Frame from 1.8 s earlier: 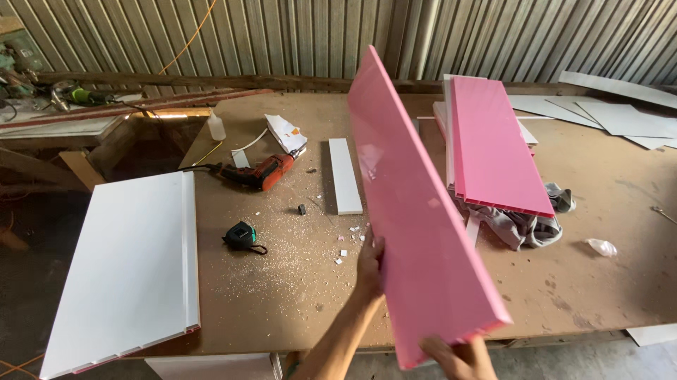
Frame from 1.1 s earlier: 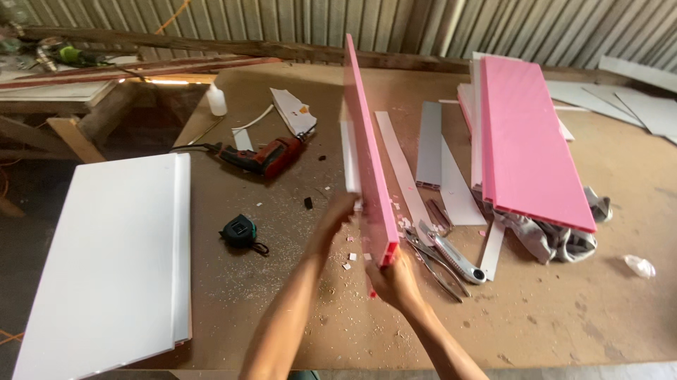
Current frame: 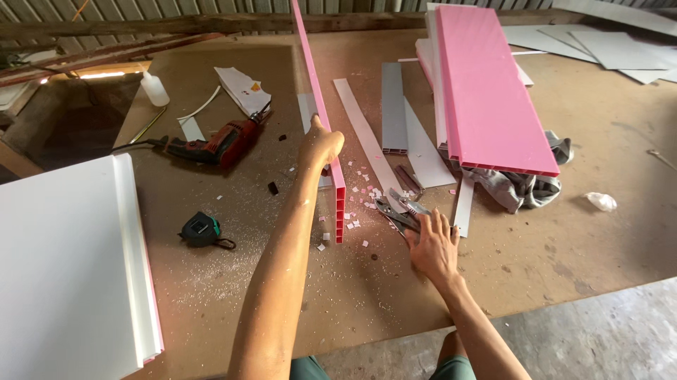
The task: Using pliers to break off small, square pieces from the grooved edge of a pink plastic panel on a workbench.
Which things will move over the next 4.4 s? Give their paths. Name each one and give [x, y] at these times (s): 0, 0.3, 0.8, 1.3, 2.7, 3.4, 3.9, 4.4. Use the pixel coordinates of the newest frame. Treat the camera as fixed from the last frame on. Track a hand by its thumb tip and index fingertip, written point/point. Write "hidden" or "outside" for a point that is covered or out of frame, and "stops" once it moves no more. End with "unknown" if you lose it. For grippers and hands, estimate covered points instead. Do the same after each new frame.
pink plastic panel: [320, 121] [316, 115] [316, 117] [324, 119] [263, 67] [256, 79] [251, 85] [294, 108]
white hollow plastic strip: [308, 121] [308, 121] [308, 121] [308, 121] [319, 128] [313, 143] [306, 175] [300, 188]
metal pliers: [400, 218] [400, 218] [400, 223] [394, 224] hidden [411, 246] stops
left hand: [336, 144]/[317, 118] [340, 138]/[321, 117] [333, 148]/[317, 129] [334, 152]/[326, 141] [259, 90]/[250, 101] [243, 124]/[234, 135] [236, 125]/[229, 134] [296, 193]/[283, 183]
right hand: [406, 230]/[417, 218] [398, 237]/[420, 226] [399, 239]/[419, 236] [393, 242]/[407, 234] [306, 178]/[341, 148] [351, 188]/[338, 161] [372, 200]/[331, 186] [377, 182]/[363, 168]

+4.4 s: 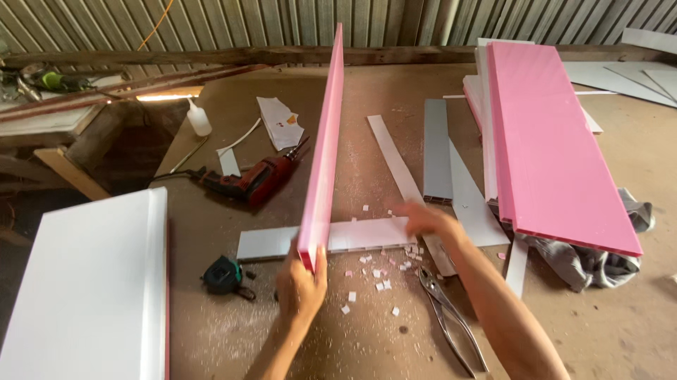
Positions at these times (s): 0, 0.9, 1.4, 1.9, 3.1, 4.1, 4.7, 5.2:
pink plastic panel: [326, 158] [322, 170] [330, 160] [341, 147] [390, 149] [384, 153] stops
gray hollow plastic strip: [437, 150] [378, 157] [359, 125] stops
metal pliers: [446, 315] [446, 315] [446, 315] [446, 315] [464, 304] [428, 289] [426, 279] [426, 278]
left hand: [320, 250]/[308, 236] [321, 287]/[309, 297] unknown
right hand: [411, 234]/[396, 215] [408, 198]/[409, 173] [403, 150]/[418, 142] [412, 168]/[414, 155] [484, 338]/[465, 339] [426, 314]/[415, 292] [420, 309]/[413, 291] [419, 306]/[408, 297]

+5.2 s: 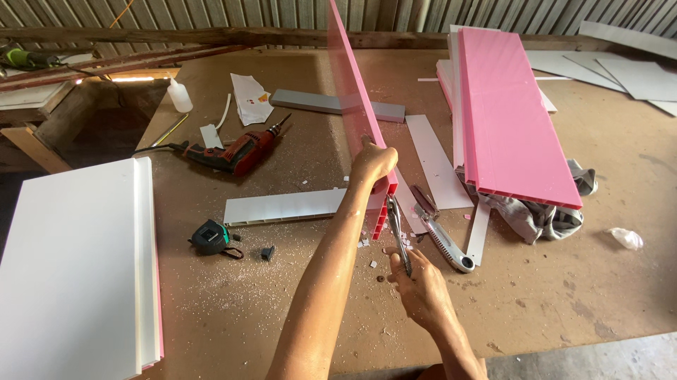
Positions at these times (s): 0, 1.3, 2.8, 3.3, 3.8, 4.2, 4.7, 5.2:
metal pliers: [400, 236] [399, 223] [368, 289] [374, 299] stops
silver utility knife: [447, 245] [447, 245] [447, 245] [429, 229] [416, 276] [403, 257] [409, 251] [399, 238]
left hand: [384, 162]/[369, 142] [386, 164]/[365, 145] [381, 165]/[370, 149] [394, 172]/[369, 147] [385, 165]/[372, 152] [383, 161]/[368, 145] [393, 158]/[364, 142] [391, 155]/[368, 141]
right hand: [393, 256]/[384, 252] [407, 246]/[406, 264] [361, 310]/[383, 302] [419, 247]/[441, 233] [428, 247]/[412, 239] [395, 233]/[399, 205] [394, 213]/[396, 194] [395, 200]/[391, 185]

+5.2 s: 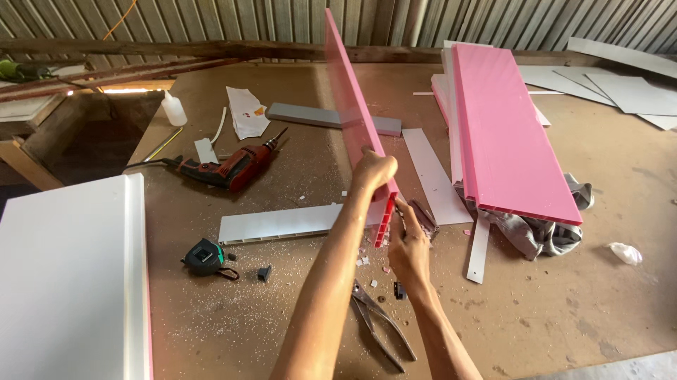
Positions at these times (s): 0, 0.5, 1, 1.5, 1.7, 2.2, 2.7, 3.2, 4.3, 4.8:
pink plastic panel: [360, 127] [362, 130] [361, 128] [366, 125] [372, 123] [374, 124] [376, 131] [374, 130] [363, 123] [365, 127]
silver utility knife: [401, 251] [400, 245] [396, 239] [394, 239] [399, 248] [397, 250] [394, 229] [404, 231] [400, 242] [399, 240]
right hand: [399, 215]/[394, 199] [397, 212]/[391, 197] [398, 212]/[391, 201] [393, 214]/[384, 203] [396, 218]/[387, 204] [389, 217]/[384, 202] [384, 219]/[384, 198] [399, 221]/[397, 198] [401, 213]/[397, 203] [402, 211]/[396, 207]

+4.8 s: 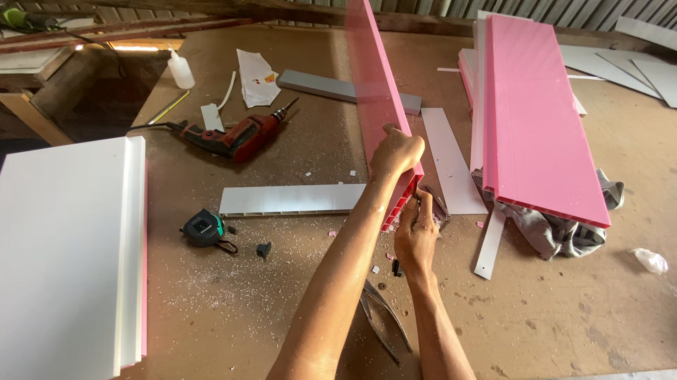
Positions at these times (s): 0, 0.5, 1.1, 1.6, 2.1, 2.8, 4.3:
silver utility knife: [407, 230] [398, 233] [404, 234] [405, 233] [412, 240] [420, 245] [415, 234]
right hand: [414, 199]/[408, 194] [407, 201]/[397, 198] [406, 199]/[396, 194] [409, 201]/[399, 191] [415, 200]/[406, 193] [422, 199]/[415, 192] [414, 193]/[409, 179]

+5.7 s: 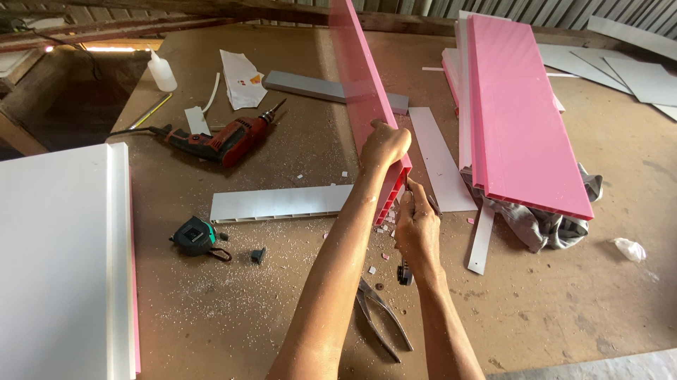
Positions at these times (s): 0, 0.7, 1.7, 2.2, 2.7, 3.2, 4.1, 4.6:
pink plastic panel: [369, 103] [371, 103] [387, 93] [388, 99] [385, 95] stops
silver utility knife: [405, 237] [395, 226] [395, 229] [399, 231] [393, 223] [398, 214] [389, 223] [401, 222]
left hand: [401, 140]/[377, 129] [402, 142]/[375, 127] [411, 158]/[384, 136] [411, 158]/[384, 135] [408, 156]/[381, 135] [403, 152]/[379, 135] [409, 155]/[383, 135] [412, 155]/[384, 135]
right hand: [406, 197]/[401, 182] [405, 196]/[399, 181] [398, 197]/[389, 186] [401, 196]/[391, 189] [391, 199]/[385, 189] [397, 201]/[394, 184] [392, 199]/[393, 182] [403, 196]/[395, 185]

